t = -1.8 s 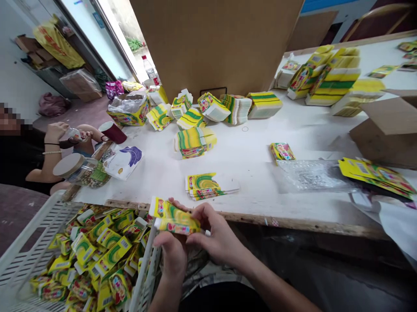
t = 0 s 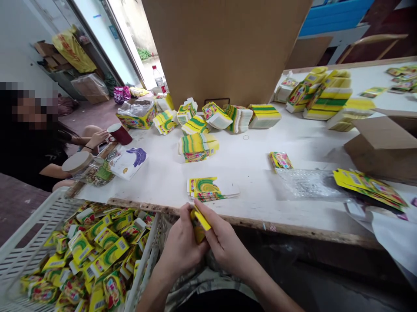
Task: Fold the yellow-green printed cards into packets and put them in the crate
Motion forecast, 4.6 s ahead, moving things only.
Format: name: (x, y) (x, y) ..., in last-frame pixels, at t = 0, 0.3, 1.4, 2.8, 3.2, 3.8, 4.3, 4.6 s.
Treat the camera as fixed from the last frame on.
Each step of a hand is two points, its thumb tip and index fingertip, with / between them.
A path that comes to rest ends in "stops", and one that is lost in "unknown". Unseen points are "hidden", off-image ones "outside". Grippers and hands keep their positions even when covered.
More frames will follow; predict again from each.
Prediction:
yellow-green printed card packet: (199, 224) (196, 219) (86, 246) (100, 283) stops
yellow-green printed card packet: (204, 186) (204, 186) (204, 185) (188, 217) (186, 217) (192, 213) (195, 212) (205, 223)
left hand: (205, 234)/(195, 208) (199, 229)/(189, 209) (101, 238)/(110, 231) (167, 229)/(186, 200) (173, 226)/(188, 203) (184, 210)/(180, 202) (204, 239)/(187, 201) (212, 234)/(193, 209)
right hand: (203, 227)/(196, 200) (208, 219)/(201, 198) (215, 192)/(214, 189) (198, 253)/(203, 234) (195, 240)/(196, 221) (205, 220)/(198, 216) (204, 229)/(191, 218) (213, 210)/(219, 186)

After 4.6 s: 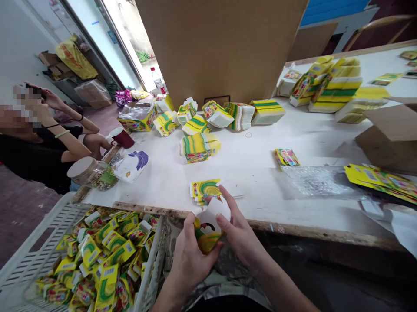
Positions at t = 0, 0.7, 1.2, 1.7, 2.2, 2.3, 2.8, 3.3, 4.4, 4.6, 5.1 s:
yellow-green printed card packet: (208, 227) (194, 234) (194, 230) (164, 260) (118, 308) stops
yellow-green printed card packet: (206, 188) (206, 188) (206, 188) (207, 190) (186, 214) (176, 227) (187, 220) (203, 221) (200, 224) (201, 222) (161, 223)
left hand: (216, 237)/(196, 212) (205, 234)/(199, 214) (199, 242)/(187, 215) (103, 255)/(135, 230) (160, 237)/(174, 205) (163, 231)/(180, 209) (182, 215)/(180, 207) (213, 235)/(200, 211) (203, 237)/(191, 209) (205, 235)/(191, 207) (172, 229)/(150, 217)
right hand: (217, 213)/(222, 187) (202, 238)/(187, 214) (205, 239)/(195, 233) (220, 196)/(218, 191) (205, 221)/(214, 214) (193, 243)/(205, 233) (202, 223)/(200, 224) (214, 228)/(214, 204) (209, 237)/(200, 228) (206, 232)/(204, 203) (222, 197)/(221, 193)

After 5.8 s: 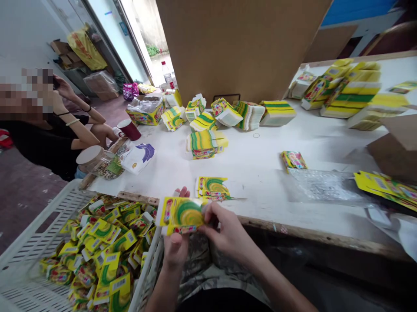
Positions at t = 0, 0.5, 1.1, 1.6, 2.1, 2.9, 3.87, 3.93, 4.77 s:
yellow-green printed card packet: (182, 215) (186, 212) (210, 214) (216, 222) (205, 218) hidden (109, 280) stops
yellow-green printed card packet: (212, 185) (212, 185) (212, 185) (212, 185) (212, 185) (215, 186) (195, 211) (197, 210) (203, 216)
left hand: (171, 230)/(178, 195) (158, 218)/(183, 200) (219, 236)/(208, 203) (217, 230)/(213, 213) (212, 229)/(202, 206) (104, 237)/(137, 216) unknown
right hand: (205, 224)/(211, 222) (202, 228)/(203, 219) (218, 228)/(214, 218) (214, 219)/(210, 197) (214, 228)/(202, 208) (225, 194)/(226, 187) (200, 232)/(208, 219) (203, 229)/(210, 216) (215, 223)/(218, 220)

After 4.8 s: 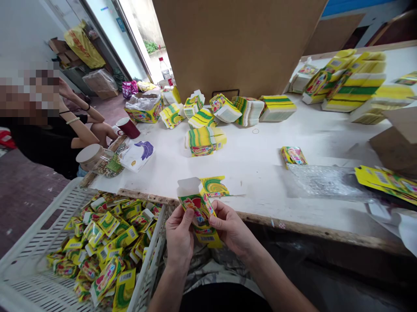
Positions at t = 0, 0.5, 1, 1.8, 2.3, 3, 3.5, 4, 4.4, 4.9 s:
yellow-green printed card packet: (198, 212) (196, 205) (200, 216) (204, 219) (198, 220) (99, 238) (88, 273) stops
yellow-green printed card packet: (213, 185) (213, 185) (213, 185) (213, 185) (213, 185) (210, 186) (211, 186) (215, 179) (180, 214) (196, 223)
left hand: (193, 207)/(192, 202) (183, 203)/(181, 196) (206, 234)/(194, 201) (212, 228)/(200, 202) (204, 230)/(194, 205) (91, 237)/(109, 217) (140, 212)/(146, 207) (173, 216)/(175, 201) (155, 215)/(183, 202) (190, 237)/(178, 191)
right hand: (210, 219)/(214, 215) (206, 214)/(213, 214) (211, 223)/(202, 217) (209, 225)/(201, 199) (209, 227)/(197, 217) (222, 191)/(222, 187) (222, 193)/(224, 187) (221, 194)/(226, 193) (189, 252)/(198, 227) (217, 219)/(208, 220)

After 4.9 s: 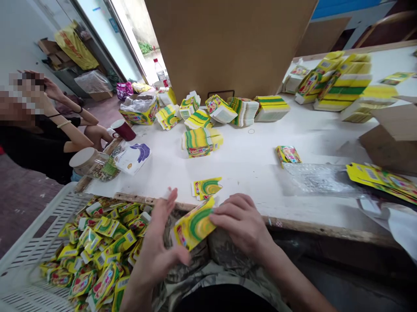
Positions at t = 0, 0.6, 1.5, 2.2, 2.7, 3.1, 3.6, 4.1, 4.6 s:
yellow-green printed card packet: (195, 225) (211, 223) (199, 218) (130, 218) stops
yellow-green printed card packet: (207, 187) (207, 187) (207, 187) (212, 181) (176, 222) (186, 215) (196, 228) (209, 229) (201, 220)
left hand: (188, 240)/(176, 193) (212, 238)/(209, 219) (197, 220)/(190, 205) (154, 219)/(174, 204) (154, 220)/(180, 211) (170, 209)/(178, 206) (213, 259)/(198, 209) (214, 237)/(207, 211) (203, 229)/(192, 200)
right hand: (215, 220)/(207, 222) (207, 219)/(200, 198) (212, 225)/(204, 204) (222, 192)/(225, 188) (187, 258)/(194, 232) (200, 227)/(196, 226) (210, 235)/(198, 232) (207, 220)/(199, 207) (211, 227)/(197, 215)

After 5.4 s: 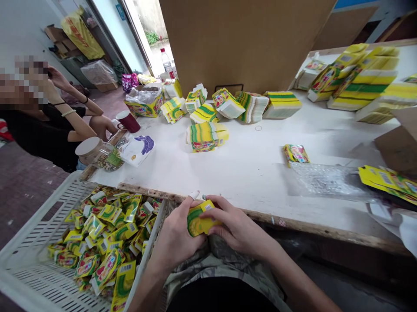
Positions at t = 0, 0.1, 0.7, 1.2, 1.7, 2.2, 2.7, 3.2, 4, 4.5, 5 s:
stack of flat yellow-green cards: (207, 136) (207, 136) (207, 136) (207, 136) (201, 139) (199, 141) (196, 165) (191, 169) (217, 190) (213, 180) (203, 167)
left hand: (203, 228)/(196, 196) (205, 225)/(197, 196) (144, 214)/(138, 210) (177, 169)/(173, 166) (185, 164)/(185, 164) (186, 163)/(185, 163) (181, 169)/(183, 155) (181, 162)/(174, 158) (204, 205)/(215, 199) (213, 179)/(198, 162) unknown
right hand: (211, 228)/(200, 215) (209, 223)/(201, 199) (227, 193)/(222, 183) (219, 145)/(220, 128) (205, 152)/(208, 124) (202, 153)/(208, 127) (191, 162)/(192, 162) (189, 162)/(193, 149) (222, 167)/(208, 171) (221, 171)/(221, 152) (217, 165)/(213, 167)

